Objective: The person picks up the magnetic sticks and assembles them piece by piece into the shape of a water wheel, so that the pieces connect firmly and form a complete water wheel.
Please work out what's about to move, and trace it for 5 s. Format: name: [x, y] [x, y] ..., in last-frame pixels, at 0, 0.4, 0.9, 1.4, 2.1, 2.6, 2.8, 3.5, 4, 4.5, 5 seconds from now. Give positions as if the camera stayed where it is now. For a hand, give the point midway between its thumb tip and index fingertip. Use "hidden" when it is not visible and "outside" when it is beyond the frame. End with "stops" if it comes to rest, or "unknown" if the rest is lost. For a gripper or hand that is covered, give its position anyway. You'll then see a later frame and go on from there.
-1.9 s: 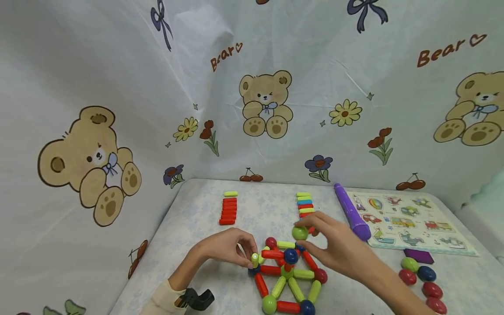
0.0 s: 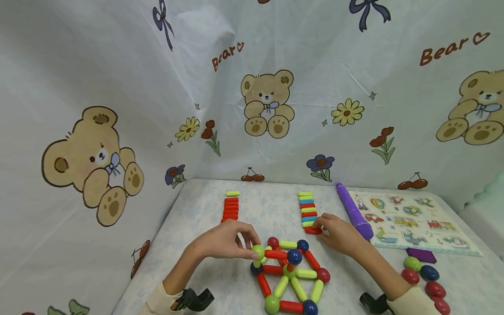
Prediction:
red magnetic stick: [313, 231] [314, 233] [315, 255] stops
lime green magnetic stick: [309, 224] [309, 224] [309, 224] [309, 224] [309, 225] [319, 235] [321, 238] [328, 268] stops
right hand: [319, 237] [321, 239] [322, 260] [320, 257] [311, 229] [320, 240] [322, 242] [329, 271] [328, 269] [388, 267] [405, 284]

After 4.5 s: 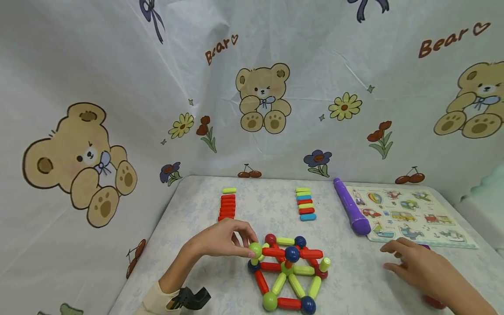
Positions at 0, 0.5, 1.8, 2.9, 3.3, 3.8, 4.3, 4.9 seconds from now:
red magnetic ball: [406, 272] [404, 273] [331, 258] [330, 256] [330, 256] hidden hidden hidden
red magnetic stick: hidden hidden hidden [226, 219] [226, 219] [227, 219] [226, 225] [274, 267]
left hand: [258, 251] [258, 251] [259, 250] [259, 250] [248, 237] [231, 222] [231, 228] [281, 272]
right hand: [386, 263] [402, 279] [330, 260] [317, 223] [302, 232] [296, 257] stops

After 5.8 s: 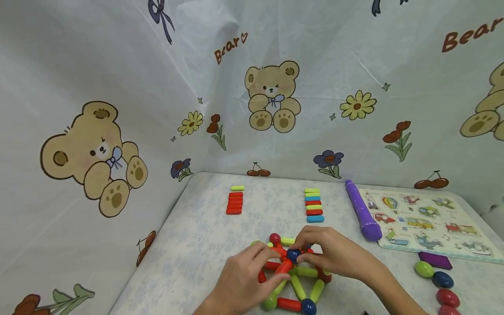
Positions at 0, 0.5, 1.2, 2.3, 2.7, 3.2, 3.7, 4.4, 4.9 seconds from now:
red magnetic stick: [234, 212] [236, 212] [222, 245] [268, 293] stops
green magnetic ball: [424, 270] [424, 270] [424, 270] [424, 270] [424, 270] [424, 270] [424, 270] [422, 271] [368, 237]
left hand: [286, 267] [240, 217] [227, 250] [270, 292] [261, 256] stops
right hand: [298, 259] [298, 260] [297, 259] [297, 259] [297, 259] [329, 248] [421, 258] [419, 274] [364, 246]

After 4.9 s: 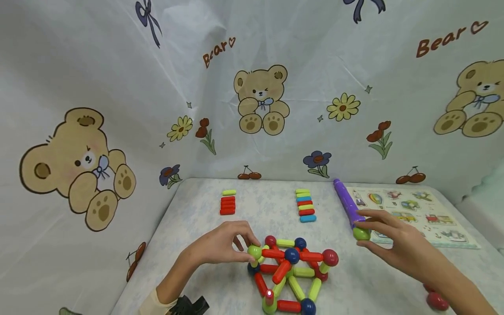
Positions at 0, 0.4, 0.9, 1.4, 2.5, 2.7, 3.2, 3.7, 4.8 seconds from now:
green magnetic ball: [361, 232] [283, 268] [266, 289] stops
light blue magnetic stick: [308, 219] [308, 219] [308, 219] [308, 219] [307, 219] [310, 220] [323, 225] [309, 267] [305, 273]
right hand: [358, 242] [283, 277] [265, 301] [271, 291] [314, 223] [317, 225] [331, 233] [314, 279] [314, 250]

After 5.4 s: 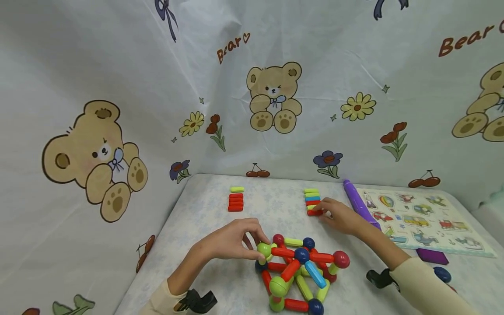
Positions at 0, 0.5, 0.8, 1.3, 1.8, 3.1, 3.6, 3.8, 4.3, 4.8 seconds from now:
red magnetic stick: [315, 213] [317, 215] [328, 214] [349, 239] [332, 294] [320, 302] stops
dark blue magnetic ball: [442, 274] [442, 274] [442, 274] [442, 274] [442, 274] [442, 274] [442, 274] [439, 274] [441, 267] [375, 272]
right hand: [320, 216] [321, 219] [332, 218] [351, 243] [336, 296] [396, 275] [454, 276] [445, 276] [436, 269] [374, 274]

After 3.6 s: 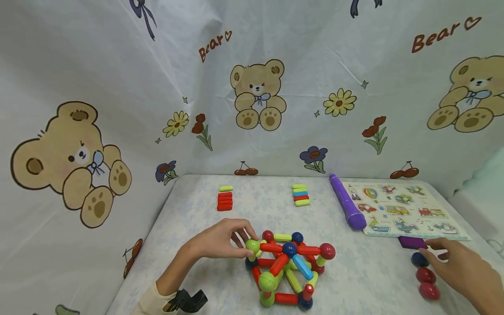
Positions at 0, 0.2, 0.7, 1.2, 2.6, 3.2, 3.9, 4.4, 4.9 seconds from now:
dark blue magnetic ball: [420, 260] [418, 260] [420, 252] [359, 261] [314, 286] stops
red magnetic stick: [224, 208] [224, 208] [224, 208] [224, 208] [224, 208] [224, 208] [224, 208] [224, 208] [224, 219]
left hand: [258, 249] [258, 249] [258, 249] [258, 249] [258, 249] [259, 248] [235, 229] [228, 212] [228, 223]
right hand: [432, 261] [424, 261] [417, 255] [359, 263] [318, 282] [317, 282] [323, 276] [327, 248] [328, 251]

